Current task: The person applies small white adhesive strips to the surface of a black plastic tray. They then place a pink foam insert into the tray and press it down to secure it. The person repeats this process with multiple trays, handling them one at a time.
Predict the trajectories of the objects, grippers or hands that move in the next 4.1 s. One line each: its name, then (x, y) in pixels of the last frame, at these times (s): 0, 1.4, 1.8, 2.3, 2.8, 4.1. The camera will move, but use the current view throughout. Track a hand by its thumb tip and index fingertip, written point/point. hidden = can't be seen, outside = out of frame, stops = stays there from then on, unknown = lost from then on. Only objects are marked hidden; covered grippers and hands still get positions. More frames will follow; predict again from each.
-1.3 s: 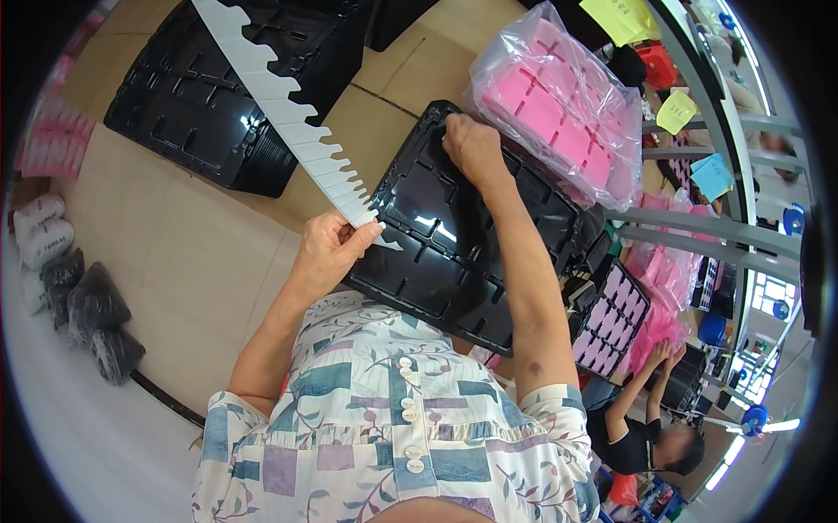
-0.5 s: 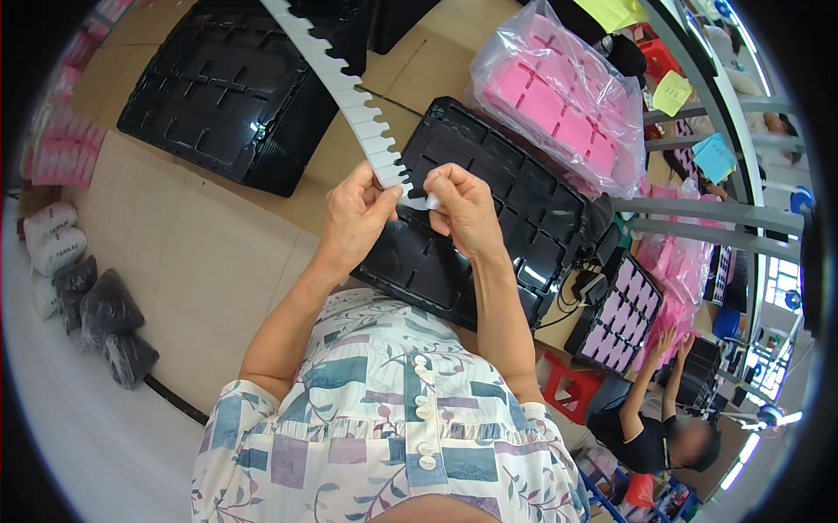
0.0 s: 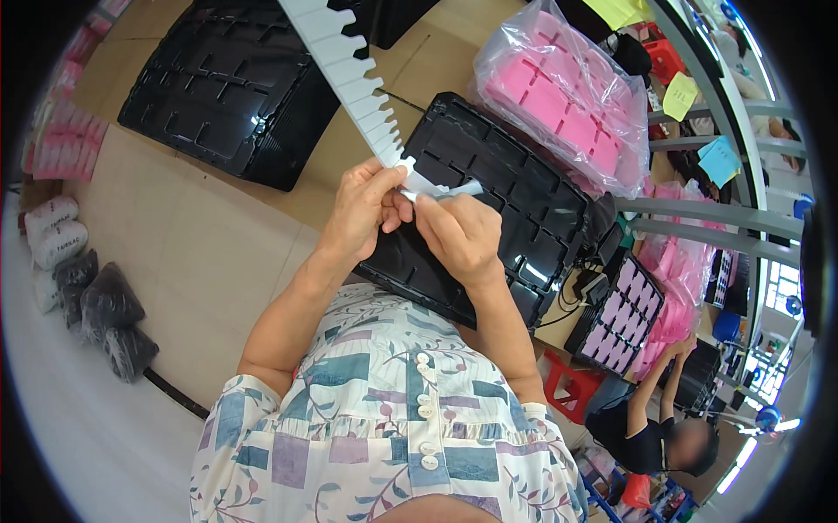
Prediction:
long white notched adhesive strip: (350, 81) (306, 152) (354, 89) (435, 104) (407, 94) (305, 198)
small white adhesive tab: (410, 196) (563, 230) hidden hidden hidden hidden
small white adhesive tab: hidden hidden hidden hidden (463, 211) (512, 308)
left hand: (401, 165)/(413, 174) (418, 230)/(426, 228) (445, 213)/(449, 211) (456, 209)/(464, 206) (452, 192)/(457, 197) (419, 287)/(418, 292)
right hand: (427, 206)/(429, 203) (570, 234)/(570, 236) (494, 224)/(490, 212) (464, 222)/(464, 219) (465, 222)/(472, 217) (520, 303)/(525, 303)

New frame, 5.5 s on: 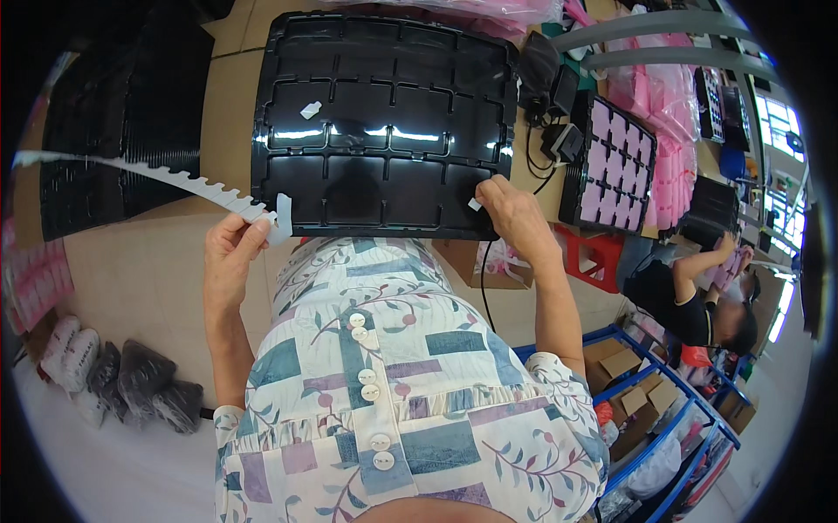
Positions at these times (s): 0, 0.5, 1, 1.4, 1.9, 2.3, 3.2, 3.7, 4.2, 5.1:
long white notched adhesive strip: (164, 175) (137, 204) (142, 196) (145, 196) (147, 187) (141, 156) (55, 210) stops
small white adhesive tab: (474, 204) (476, 201) (475, 203) (475, 203) (472, 209) (512, 197) hidden hidden hidden hidden
left hand: (265, 221)/(271, 219) (276, 219)/(282, 222) (278, 214)/(284, 219) (281, 210)/(286, 215) (278, 208)/(283, 211) (217, 208)/(224, 201) (269, 98)/(265, 85) outside outside outside
right hand: (489, 199)/(488, 195) (481, 205)/(487, 193) (481, 197)/(487, 189) (485, 198)/(491, 193) (488, 212)/(492, 211) (510, 179)/(511, 175) (551, 223)/(550, 231) (518, 249)/(522, 251) (528, 286)/(530, 284) outside

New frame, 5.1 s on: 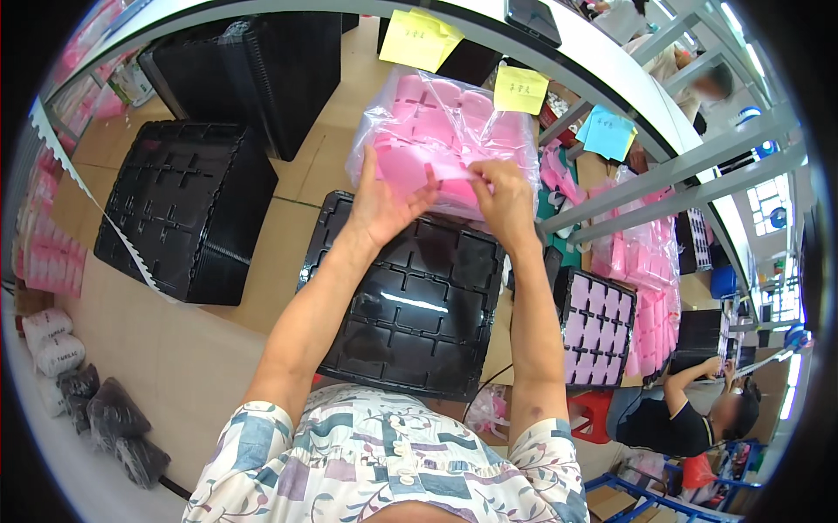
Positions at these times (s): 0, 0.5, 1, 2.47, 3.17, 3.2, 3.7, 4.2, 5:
pink foam insert: (443, 146) (421, 224) (403, 257) (397, 297) stops
left hand: (374, 147)/(414, 158) (341, 233)/(349, 220) (324, 293)/(322, 275) (311, 329)/(304, 298) (311, 329)/(304, 300) (310, 329)/(304, 301) (310, 330)/(310, 316) (320, 361)/(323, 337) (396, 372)/(413, 362)
right hand: (473, 177)/(473, 169) (462, 241)/(434, 230) (478, 325)/(473, 319) (465, 365)/(474, 358) (466, 366)/(472, 361) (466, 366)/(472, 361) (467, 371)/(467, 366) (441, 399)/(451, 370) (462, 381)/(464, 376)

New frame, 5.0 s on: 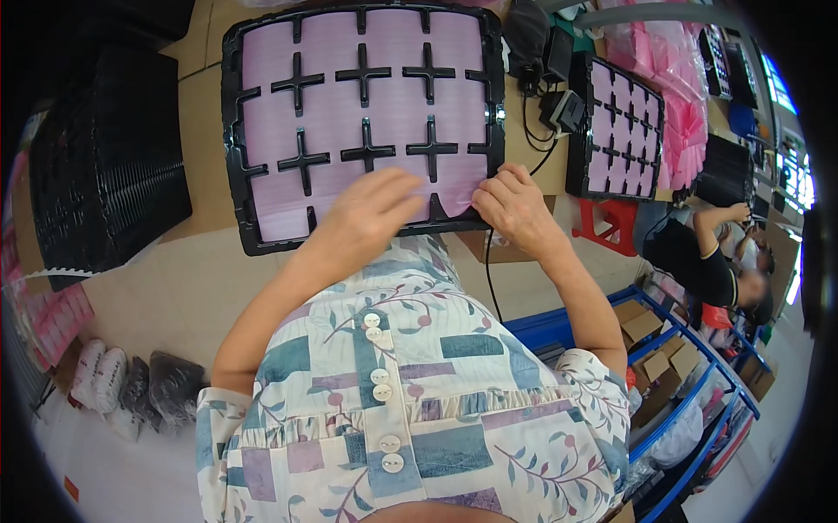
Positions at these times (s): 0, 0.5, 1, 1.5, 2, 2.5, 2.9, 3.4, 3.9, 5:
black plastic tray: (364, 120) (364, 120) (364, 120) (364, 120) (364, 120) (369, 116) (365, 114) (611, 147) (606, 134) (621, 139)
pink foam insert: (365, 120) (365, 120) (366, 113) (366, 113) (366, 113) (371, 115) (366, 114) (613, 148) (607, 135) (623, 137)
left hand: (392, 214)/(410, 195) (435, 211)/(455, 192) (421, 182)/(437, 166) (302, 82)/(280, 47) (291, 86)/(261, 47) (290, 189)/(228, 152) (248, 181)/(225, 155) (563, 144)/(557, 104) (574, 153)/(563, 111) (570, 184)/(583, 140)
right hand: (481, 205)/(483, 198) (485, 209)/(486, 201) (481, 193)/(481, 161) (447, 75)/(461, 36) (466, 62)/(473, 27) (500, 157)/(515, 140) (491, 158)/(511, 152) (642, 209)/(647, 203) (645, 171)/(650, 168) (663, 168)/(668, 160)

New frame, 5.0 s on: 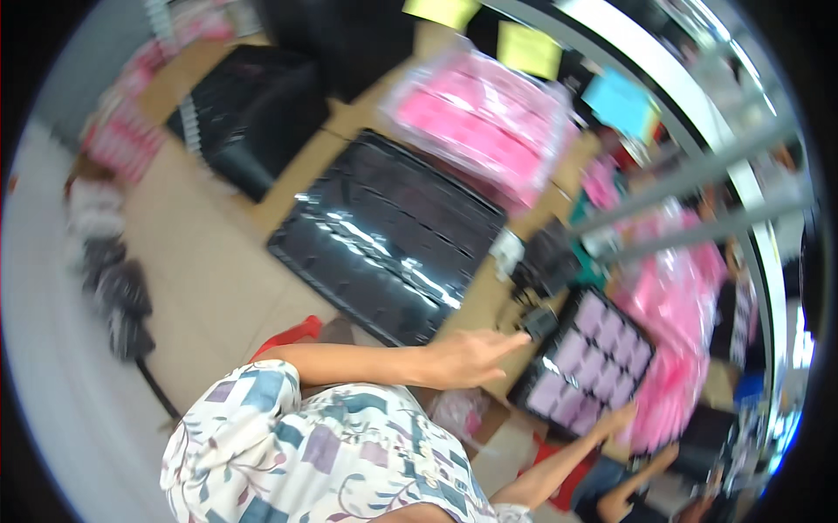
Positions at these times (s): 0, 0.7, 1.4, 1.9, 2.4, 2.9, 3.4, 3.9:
long white notched adhesive strip: (191, 128) (209, 135) (226, 157) (234, 153) (188, 187) (219, 186) (227, 177) (243, 169)
small white adhesive tab: hidden hidden hidden (296, 243) (300, 251) (303, 252) (312, 246) (322, 240)
left hand: (497, 366)/(523, 330) (221, 175)/(226, 167) (282, 217)/(285, 216) (298, 231)/(303, 236) (221, 232)/(229, 233) (245, 230)/(255, 228) (252, 224)/(263, 225) (269, 226)/(279, 221)
right hand: (628, 413)/(637, 406) (281, 233)/(277, 215) (298, 236)/(300, 236) (304, 245)/(305, 241) (307, 245)/(312, 245) (310, 246)/(313, 245) (306, 254)/(307, 252) (325, 230)/(324, 231)

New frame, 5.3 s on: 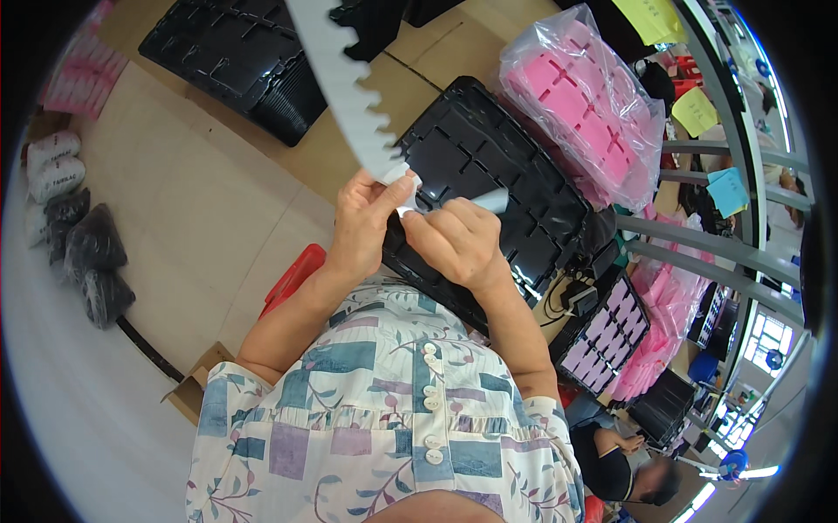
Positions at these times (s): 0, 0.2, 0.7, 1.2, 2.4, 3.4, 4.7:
long white notched adhesive strip: (347, 94) (315, 98) (344, 94) (374, 94) (407, 91) (391, 98) (332, 131)
small white adhesive tab: (405, 211) (481, 129) (465, 116) hidden hidden hidden hidden
small white adhesive tab: hidden hidden hidden hidden hidden (447, 237) (558, 211)
left hand: (405, 177)/(407, 173) (397, 180)/(403, 179) (395, 189)/(398, 191) (398, 192)/(398, 192) (432, 175)/(433, 171) (448, 204)/(447, 213) (451, 269)/(444, 274)
right hand: (423, 222)/(424, 213) (485, 136)/(483, 140) (473, 112)/(478, 114) (469, 114)/(476, 112) (482, 167)/(477, 160) (450, 247)/(462, 260) (559, 211)/(568, 213)

